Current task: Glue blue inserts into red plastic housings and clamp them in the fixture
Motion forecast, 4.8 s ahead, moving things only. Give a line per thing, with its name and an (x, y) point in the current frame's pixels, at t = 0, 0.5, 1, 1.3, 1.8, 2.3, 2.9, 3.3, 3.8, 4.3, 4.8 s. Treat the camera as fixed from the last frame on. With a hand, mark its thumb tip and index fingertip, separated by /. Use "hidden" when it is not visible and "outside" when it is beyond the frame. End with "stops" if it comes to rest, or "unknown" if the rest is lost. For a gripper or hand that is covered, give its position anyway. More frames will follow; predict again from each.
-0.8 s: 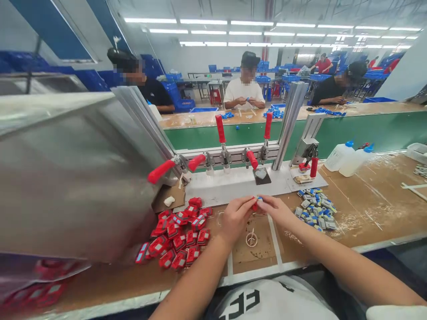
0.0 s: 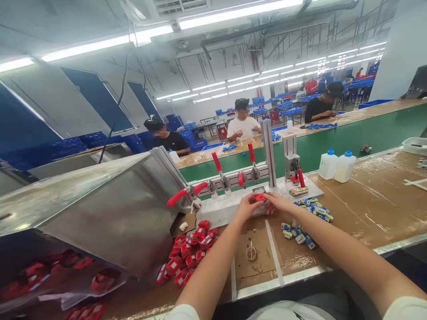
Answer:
red plastic housing: (260, 197) (259, 189) stops
red plastic housing: hidden hidden hidden hidden hidden hidden (225, 216) (252, 214) (256, 217) (256, 217) (253, 216)
thin wooden glue stick: (251, 247) (251, 247) (251, 247) (251, 247) (251, 247) (251, 247) (251, 246) (256, 237) (260, 209) (260, 208) (256, 227)
red toggle clamp handle: (252, 153) (253, 154) (256, 181) (257, 184) (261, 189) stops
left hand: (264, 202)/(261, 196) (261, 190)/(259, 185) (261, 189)/(259, 185) (261, 189)/(259, 184) (261, 189)/(259, 184) (252, 210)/(247, 204) (227, 220)/(225, 212) (256, 221)/(252, 209) (259, 226)/(257, 213) (259, 225)/(257, 212) (257, 222)/(254, 210)
right hand: (262, 194)/(263, 200) (243, 148)/(246, 152) (258, 185)/(260, 193) (259, 190)/(256, 191) (257, 185)/(264, 195) (258, 198)/(270, 204) (252, 246)/(261, 248) (257, 229)/(267, 232) (264, 204)/(272, 212) (263, 204)/(272, 212) (259, 222)/(270, 226)

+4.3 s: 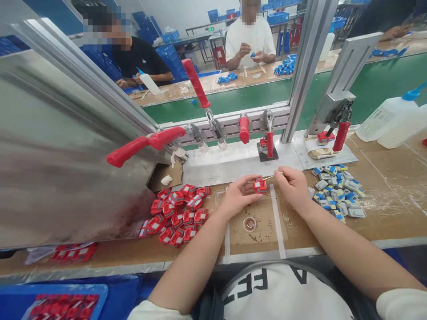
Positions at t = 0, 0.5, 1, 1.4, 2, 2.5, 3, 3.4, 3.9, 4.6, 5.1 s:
red plastic housing: (260, 185) (255, 183) (250, 180) (252, 182) (254, 182) (254, 181) (255, 182) (255, 182) (250, 177) (249, 179) (243, 181)
blue and gray insert: hidden hidden hidden hidden hidden hidden hidden hidden hidden (296, 181) (255, 175)
thin wooden glue stick: (269, 177) (262, 204) (252, 221) (263, 188) (263, 179) (264, 183) (265, 182) (264, 179) (252, 220) stops
left hand: (264, 198)/(261, 178) (261, 192)/(257, 174) (258, 190)/(251, 174) (259, 192)/(252, 176) (261, 193)/(255, 177) (261, 192)/(255, 176) (260, 192)/(257, 176) (260, 193)/(257, 176) (257, 185)/(251, 171) (255, 189)/(252, 168) (255, 192)/(246, 173)
right hand: (275, 172)/(287, 185) (266, 197)/(281, 205) (254, 221)/(265, 227) (270, 183)/(280, 196) (269, 177)/(278, 190) (269, 179)/(279, 191) (270, 180)/(280, 190) (270, 180)/(280, 191) (250, 221)/(268, 223) (293, 186)/(292, 184) (256, 179)/(257, 170)

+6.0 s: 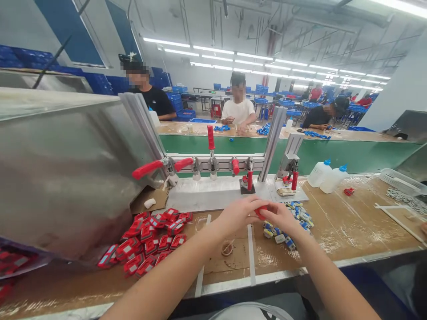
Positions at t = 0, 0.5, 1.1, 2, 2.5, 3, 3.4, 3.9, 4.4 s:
red plastic housing: (261, 211) (289, 199) (283, 178) (285, 178) stops
red plastic housing: (287, 180) (287, 180) (305, 165) (321, 197) (321, 197) (321, 197) (321, 197) (321, 197) hidden
left hand: (262, 220)/(269, 206) (289, 207)/(288, 197) (285, 184)/(281, 177) (290, 183)/(284, 178) (286, 191)/(282, 181) (268, 228)/(268, 218) (234, 230)/(238, 225) (223, 231)/(227, 224) (227, 239)/(230, 232)
right hand: (258, 211)/(255, 208) (289, 194)/(290, 195) (316, 160)/(304, 162) (302, 179)/(292, 179) (295, 180)/(291, 184) (286, 166)/(291, 164) (287, 165)/(290, 160) (288, 162)/(296, 154) (289, 133)/(295, 133)

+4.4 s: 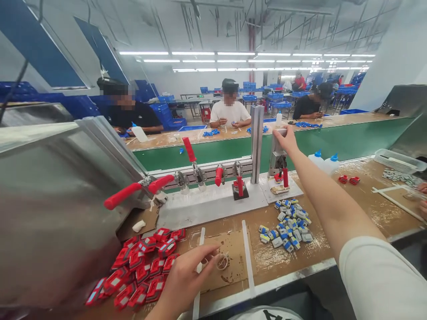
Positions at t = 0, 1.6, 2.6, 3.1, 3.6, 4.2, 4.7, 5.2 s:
thin wooden glue stick: (223, 259) (223, 259) (226, 240) (225, 226) (226, 231) (223, 250) (225, 230) (227, 229)
left hand: (216, 257)/(219, 249) (173, 283)/(166, 272) (227, 237)/(226, 226) stops
right hand: (273, 131)/(280, 129) (249, 213)/(251, 211) (230, 234)/(241, 239) (229, 223)/(239, 230) (232, 229)/(243, 234) (229, 243)/(241, 245) (230, 226)/(240, 232) (233, 225)/(243, 229)

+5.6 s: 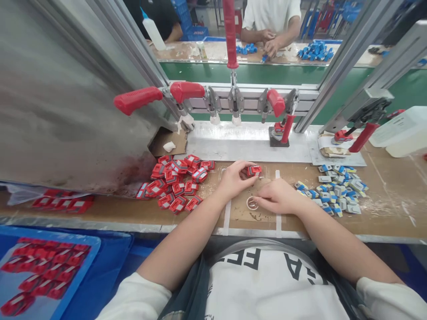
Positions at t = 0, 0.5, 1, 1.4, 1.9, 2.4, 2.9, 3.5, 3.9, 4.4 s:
red plastic housing: (254, 170) (253, 166) (253, 166) (272, 175) (272, 174) (295, 165) (267, 143) (279, 125) (282, 127) (279, 129)
blue and gray insert: hidden hidden (294, 167) (290, 168) (282, 168) hidden hidden hidden hidden hidden
red toggle clamp handle: (287, 129) (287, 129) (287, 129) (287, 129) (287, 129) (287, 129) (287, 129) (309, 114) (293, 131) (288, 130)
left hand: (257, 178)/(257, 168) (258, 173)/(256, 161) (257, 172)/(254, 154) (276, 184)/(273, 165) (283, 182)/(284, 169) (292, 173)/(295, 160) (272, 150)/(269, 144) (282, 131)/(281, 125) (284, 131)/(283, 127) (224, 168)/(221, 160)
right hand: (255, 198)/(271, 204) (296, 188)/(300, 188) (296, 157)/(288, 156) (296, 168)/(287, 153) (288, 174)/(277, 157) (301, 159)/(287, 150) (301, 123)/(297, 132) (316, 110)/(303, 110) (292, 139)/(283, 139) (274, 161)/(276, 163)

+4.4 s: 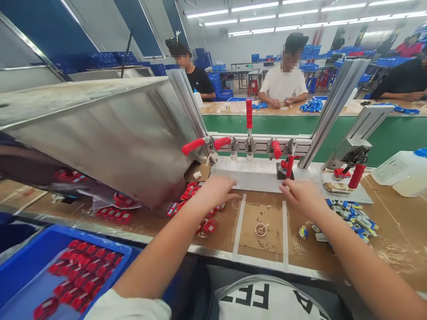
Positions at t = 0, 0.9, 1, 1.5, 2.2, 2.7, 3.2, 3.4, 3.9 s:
thin wooden glue stick: (264, 228) (271, 203) (272, 200) (271, 198) (264, 224) (271, 203) (272, 202) (273, 201) (268, 216)
left hand: (238, 193)/(236, 187) (270, 208)/(271, 194) (270, 210)/(272, 197) (270, 211)/(272, 198) (266, 210)/(272, 197) (266, 211)/(273, 197) (266, 212)/(273, 198) (267, 212)/(273, 200) (270, 214)/(275, 200)
right hand: (280, 190)/(283, 192) (273, 201)/(285, 210) (276, 196)/(287, 206) (275, 196)/(286, 206) (268, 226)/(280, 228) (275, 199)/(288, 206) (278, 199)/(289, 206) (278, 198)/(289, 206) (270, 212)/(286, 219)

